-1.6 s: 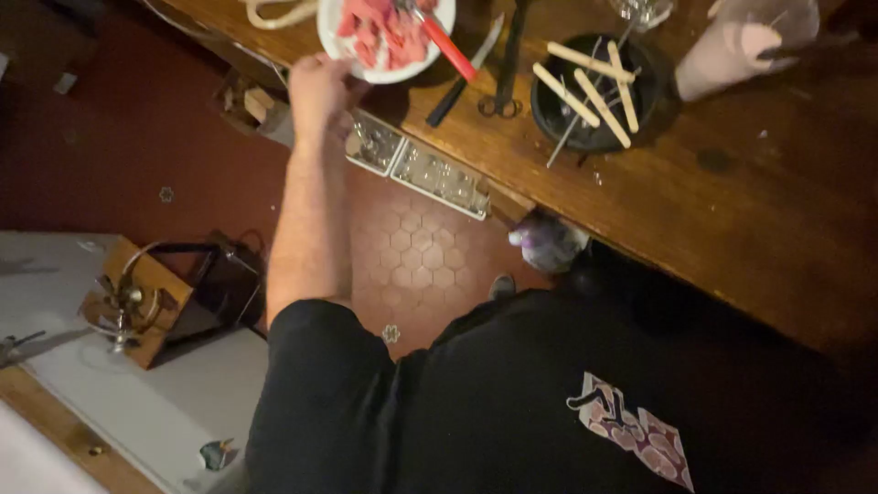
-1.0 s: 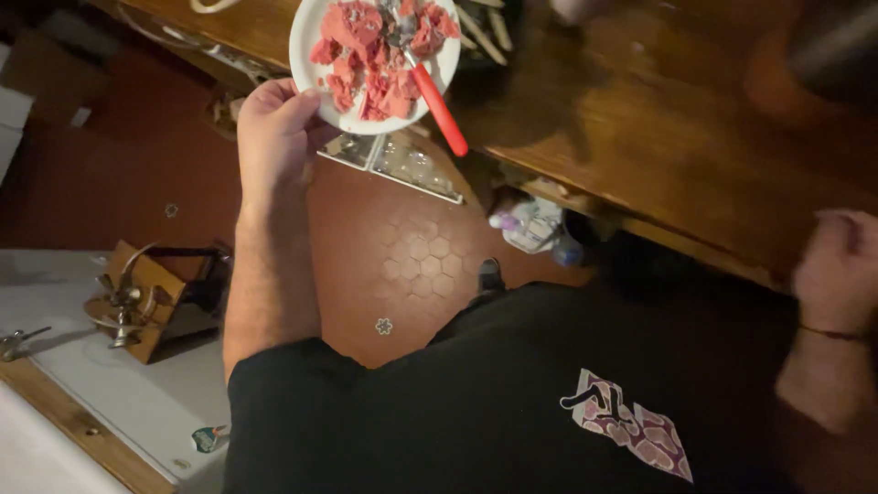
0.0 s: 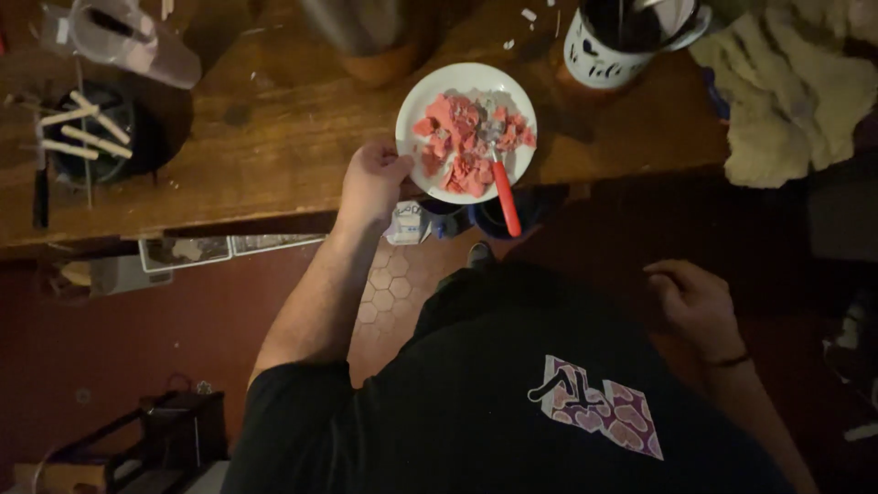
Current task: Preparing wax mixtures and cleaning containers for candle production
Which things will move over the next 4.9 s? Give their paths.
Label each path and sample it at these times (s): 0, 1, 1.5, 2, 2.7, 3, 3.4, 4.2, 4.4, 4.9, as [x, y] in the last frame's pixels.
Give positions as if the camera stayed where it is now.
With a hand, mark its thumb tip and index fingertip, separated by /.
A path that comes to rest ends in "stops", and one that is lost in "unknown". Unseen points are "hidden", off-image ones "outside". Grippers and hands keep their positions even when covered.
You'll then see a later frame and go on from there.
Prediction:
white plate of pink wax pieces with a red-handled spoon: [466, 133] [471, 110] stops
large metal spoon: [621, 14] outside outside [711, 43] [693, 3] [687, 11] outside outside outside outside
left hand: [412, 158]/[411, 157] [399, 124]/[397, 123] [352, 139]/[374, 167] [352, 141]/[364, 165] [357, 134]/[365, 160] [355, 132]/[365, 164] [358, 127]/[366, 147] [355, 135]/[364, 162] [356, 136]/[366, 165] [359, 135]/[366, 149]
right hand: [659, 276]/[649, 269] outside outside [858, 32]/[782, 22] outside outside outside outside outside outside

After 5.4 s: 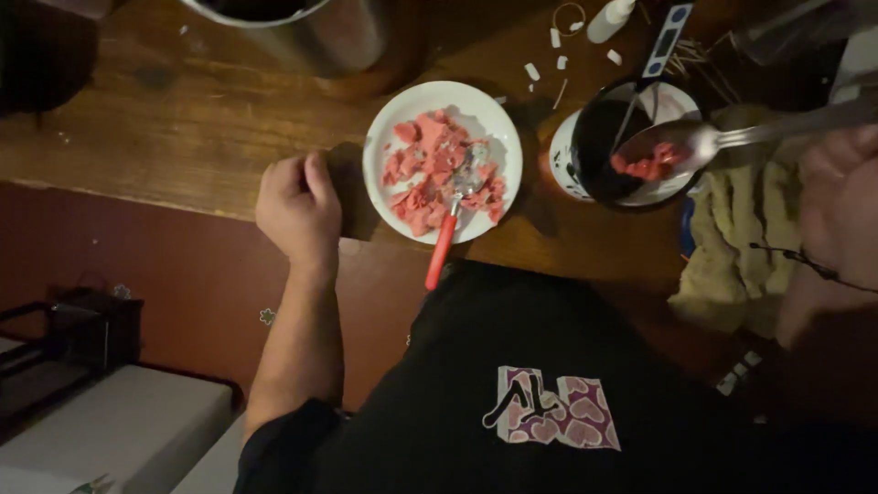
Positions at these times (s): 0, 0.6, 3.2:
large metal spoon: [741, 136] [701, 135] [749, 126]
right hand: [861, 136]/[869, 170] [861, 117]/[835, 114] [867, 179]/outside

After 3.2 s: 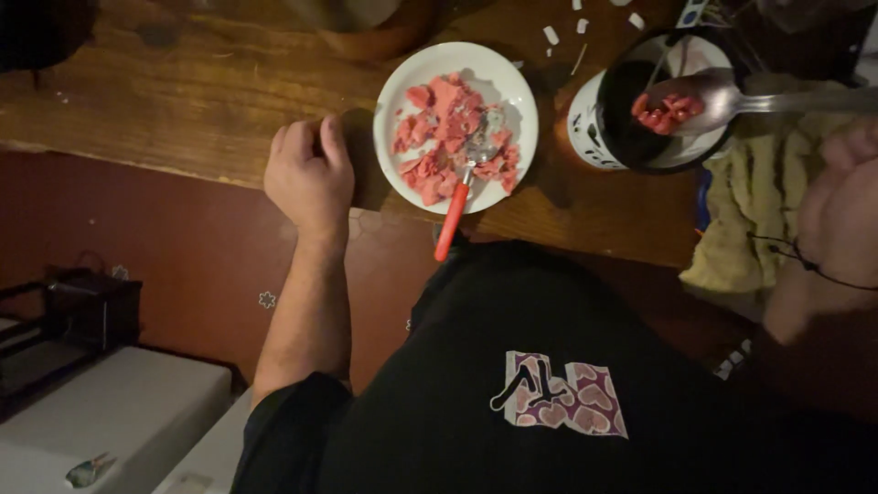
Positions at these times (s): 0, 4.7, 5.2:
left hand: [326, 118]/[323, 138] [486, 124]/[492, 86] [307, 108]/[286, 160]

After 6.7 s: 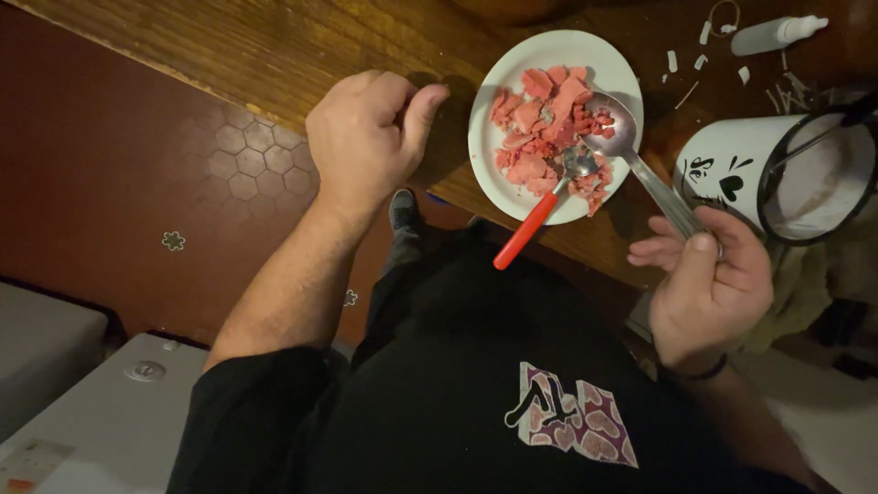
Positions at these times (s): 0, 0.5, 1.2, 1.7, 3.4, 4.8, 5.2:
large metal spoon: [649, 180] [643, 184] [644, 184] [645, 181] [792, 215] [835, 179] [826, 182]
digital probe thermometer: [851, 117] [851, 117] [851, 117] [851, 117] [851, 117] outside outside
left hand: [440, 87]/[395, 121] [440, 87]/[393, 120] [441, 84]/[393, 118] [442, 84]/[393, 120] [393, 77]/[368, 117] outside outside
right hand: [703, 235]/[700, 213] [698, 240]/[698, 221] [704, 244]/[700, 220] [707, 236]/[696, 219] outside/[877, 242] [875, 169]/outside [875, 170]/outside

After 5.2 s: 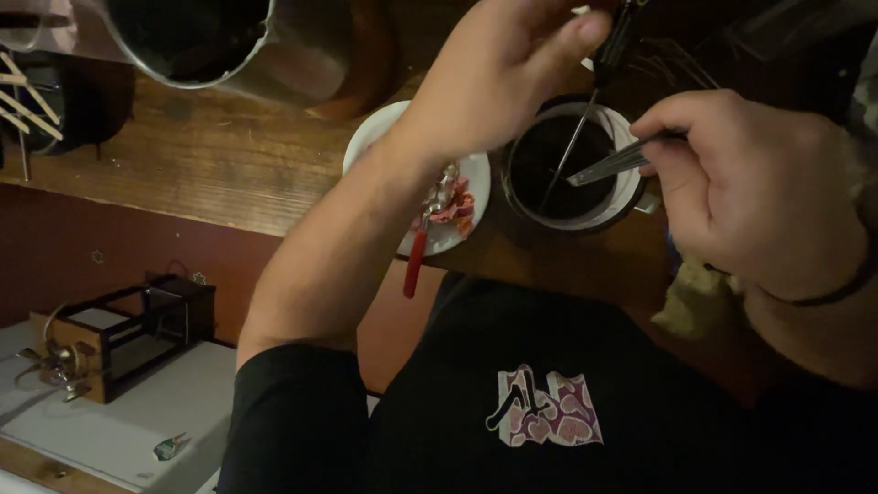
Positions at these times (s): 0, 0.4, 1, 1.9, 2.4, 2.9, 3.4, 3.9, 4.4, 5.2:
large metal spoon: [606, 166] [607, 168] [628, 150] [611, 158] [633, 166] [633, 128] [644, 132] [632, 129] [666, 128] [622, 137]
digital probe thermometer: [610, 52] [604, 80] [555, 92] [548, 121] [546, 124] [534, 116] [524, 112] [513, 102] [498, 98] [498, 83]
left hand: [602, 23]/[588, 36] [633, 38]/[632, 51] [567, 143]/[557, 66] [530, 167]/[535, 73] [528, 159]/[539, 73] [525, 152]/[523, 76] [513, 140]/[528, 65] [502, 135]/[519, 57] [495, 134]/[504, 52] [481, 74]/[502, 16]
right hand: [652, 140]/[643, 121] [636, 156]/[649, 112] [661, 134]/[646, 134] [643, 147]/[617, 151] [677, 124]/[647, 135] [706, 43]/[677, 64] [700, 102]/[673, 118] [696, 55]/[667, 72] [795, 62]/[779, 48] [665, 105]/[644, 120]

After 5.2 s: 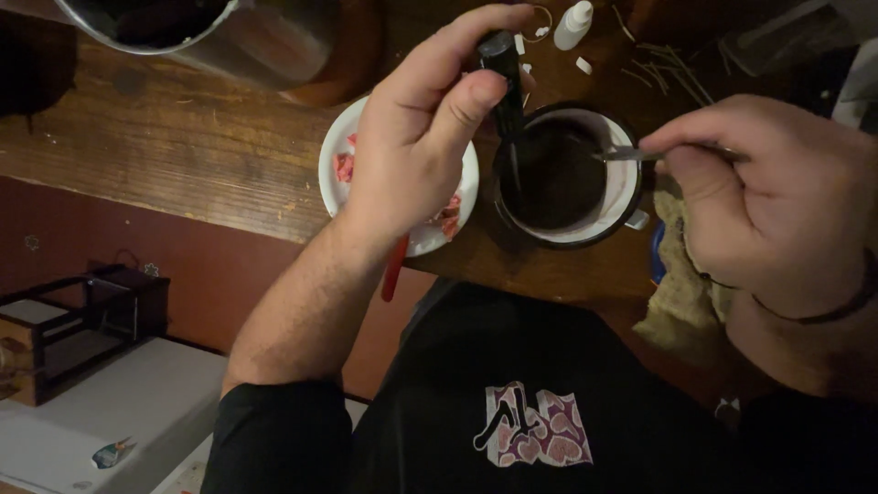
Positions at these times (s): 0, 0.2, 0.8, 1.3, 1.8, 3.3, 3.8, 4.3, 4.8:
large metal spoon: [628, 154] [617, 190] [625, 164] [602, 196] [617, 163] [648, 163] [647, 157] [625, 171] [673, 235]
digital probe thermometer: [505, 89] [507, 89] [519, 113] [503, 105] [521, 110] [555, 87] [557, 109] [559, 138] [563, 180]
white enamel mug with black rim: [567, 174] [567, 174] [567, 174] [567, 174] [567, 174] [567, 174] [567, 174] [567, 174] [585, 254]
left hand: [496, 79]/[518, 18] [498, 73]/[519, 11] [510, 97]/[535, 21] [548, 142]/[518, 69] [528, 70]/[504, 90] [445, 122]/[427, 141] unknown
right hand: [675, 125]/[652, 139] [659, 159]/[635, 169] [657, 155]/[642, 156] [634, 172]/[617, 181] [646, 146]/[636, 150] [710, 138]/[679, 144] [714, 120]/[685, 131] [640, 212]/[660, 181] [693, 271]/[683, 270]

